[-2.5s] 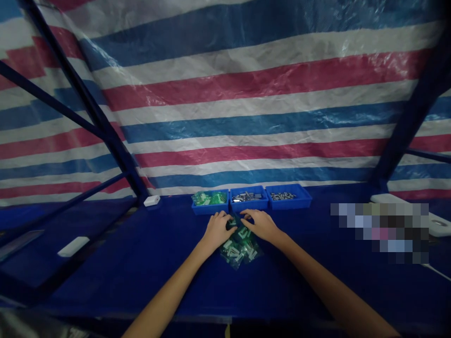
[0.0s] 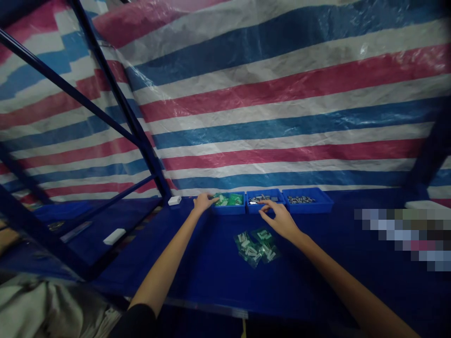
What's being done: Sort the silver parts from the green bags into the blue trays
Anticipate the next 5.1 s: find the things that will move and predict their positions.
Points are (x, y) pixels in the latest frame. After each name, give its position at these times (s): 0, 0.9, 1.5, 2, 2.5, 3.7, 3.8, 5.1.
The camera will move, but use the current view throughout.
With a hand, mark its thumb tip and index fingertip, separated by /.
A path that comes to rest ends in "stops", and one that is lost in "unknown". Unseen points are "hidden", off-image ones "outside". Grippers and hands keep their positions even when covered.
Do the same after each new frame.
green bag of silver parts: (263, 236) (263, 236) (258, 226) (249, 223) (233, 193) (239, 198) hidden hidden
green bag of silver parts: (268, 253) (268, 253) (268, 253) (268, 253) (268, 253) (271, 254) (269, 238) (225, 197)
left hand: (218, 198)/(213, 197) (222, 204)/(223, 205) (258, 234)/(255, 226) (250, 223)/(245, 227) (231, 189)/(231, 185) (251, 198)/(250, 195) (259, 217)/(257, 211) (222, 198)/(221, 192)
right hand: (261, 211)/(258, 204) (257, 221)/(254, 219) (258, 225)/(261, 218) (253, 220)/(253, 220) (258, 208)/(255, 203) (273, 259)/(268, 244) (268, 244)/(268, 236) (250, 218)/(249, 217)

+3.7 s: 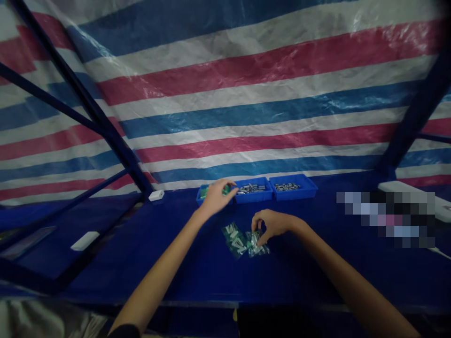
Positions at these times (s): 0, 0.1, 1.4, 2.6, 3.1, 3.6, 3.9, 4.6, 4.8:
green bag of silver parts: (258, 244) (255, 229) (209, 190) hidden hidden hidden hidden hidden hidden
green bag of silver parts: (231, 233) (231, 233) (231, 233) (211, 231) (222, 225) (221, 213) (202, 184) hidden hidden
green bag of silver parts: (238, 247) (238, 247) (238, 247) (238, 247) (238, 247) (238, 247) (238, 247) (235, 227) (228, 221)
left hand: (237, 189)/(236, 187) (246, 208)/(243, 203) (207, 191)/(206, 184) (225, 234)/(218, 226) (232, 219)/(227, 211) (224, 205)/(225, 203) (207, 182)/(207, 178) (228, 203)/(225, 198) (232, 215)/(231, 215)
right hand: (260, 249)/(255, 234) (255, 235)/(255, 226) (237, 210)/(236, 208) (236, 220)/(234, 220) (234, 216)/(234, 211) (238, 210)/(235, 204) (239, 211)/(237, 202) (239, 227)/(240, 219) (238, 218)/(239, 209)

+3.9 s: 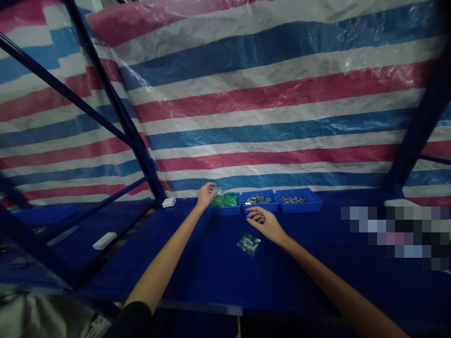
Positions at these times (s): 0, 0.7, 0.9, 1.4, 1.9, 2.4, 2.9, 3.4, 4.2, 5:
green bag of silver parts: (249, 244) (248, 229) (244, 221) (240, 227) (227, 200) (230, 201) hidden hidden hidden hidden
blue plastic tray: (297, 201) (297, 201) (297, 201) (297, 201) (297, 201) (297, 201) (297, 201) (297, 201) (302, 198) (316, 213)
bunch of small silver parts: (292, 200) (292, 200) (292, 200) (292, 200) (292, 200) (292, 200) (292, 200) (292, 200) (296, 197) (310, 212)
left hand: (219, 191)/(219, 187) (238, 211)/(236, 206) (243, 222)/(241, 222) (242, 227)/(240, 227) (232, 192)/(235, 191) (234, 194)/(235, 196) (242, 195)/(243, 190) (268, 236)/(269, 231) (259, 228)/(254, 225) (274, 254)/(266, 243)
right hand: (248, 219)/(247, 211) (248, 235)/(250, 227) (247, 225)/(249, 217) (249, 221)/(248, 205) (254, 211)/(256, 200) (249, 215)/(249, 208) (248, 219)/(246, 214) (265, 217)/(259, 217) (311, 211)/(305, 203) (311, 228)/(308, 216)

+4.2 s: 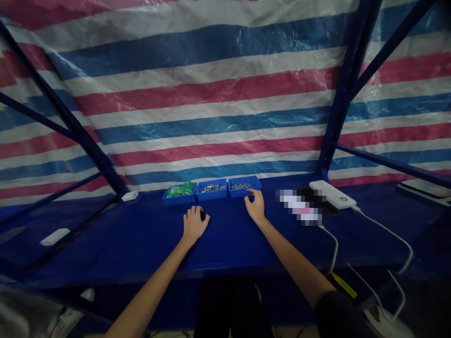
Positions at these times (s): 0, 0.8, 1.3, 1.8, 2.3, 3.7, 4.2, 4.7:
blue plastic tray: (244, 187) (247, 199) (249, 207) (246, 206) (242, 204) (251, 182) (245, 186) (243, 187)
bunch of small silver parts: (241, 186) (245, 198) (249, 207) (248, 207) (241, 208) (238, 216) (238, 214) (234, 211)
left hand: (206, 214)/(203, 212) (210, 234)/(208, 226) (240, 207)/(239, 197) (241, 203)/(244, 192) (244, 212)/(243, 202) (230, 205)/(224, 202) (239, 209)/(237, 200) (255, 211)/(250, 196)
right hand: (248, 197)/(246, 190) (241, 211)/(241, 201) (259, 209)/(264, 210) (253, 213)/(257, 201) (241, 220)/(248, 202) (261, 174)/(265, 170) (257, 182)/(255, 180) (255, 184)/(256, 177)

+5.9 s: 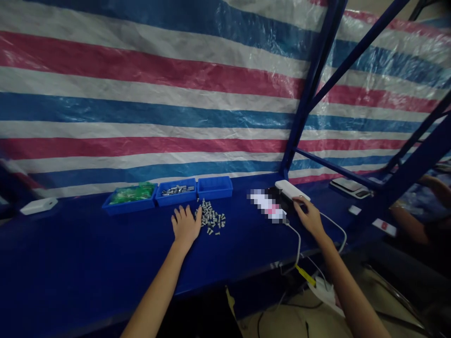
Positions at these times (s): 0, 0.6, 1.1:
left hand: (200, 210)/(188, 206) (207, 204)/(205, 198) (203, 204)/(201, 198)
right hand: (295, 203)/(293, 198) (310, 202)/(306, 195) (296, 203)/(292, 195)

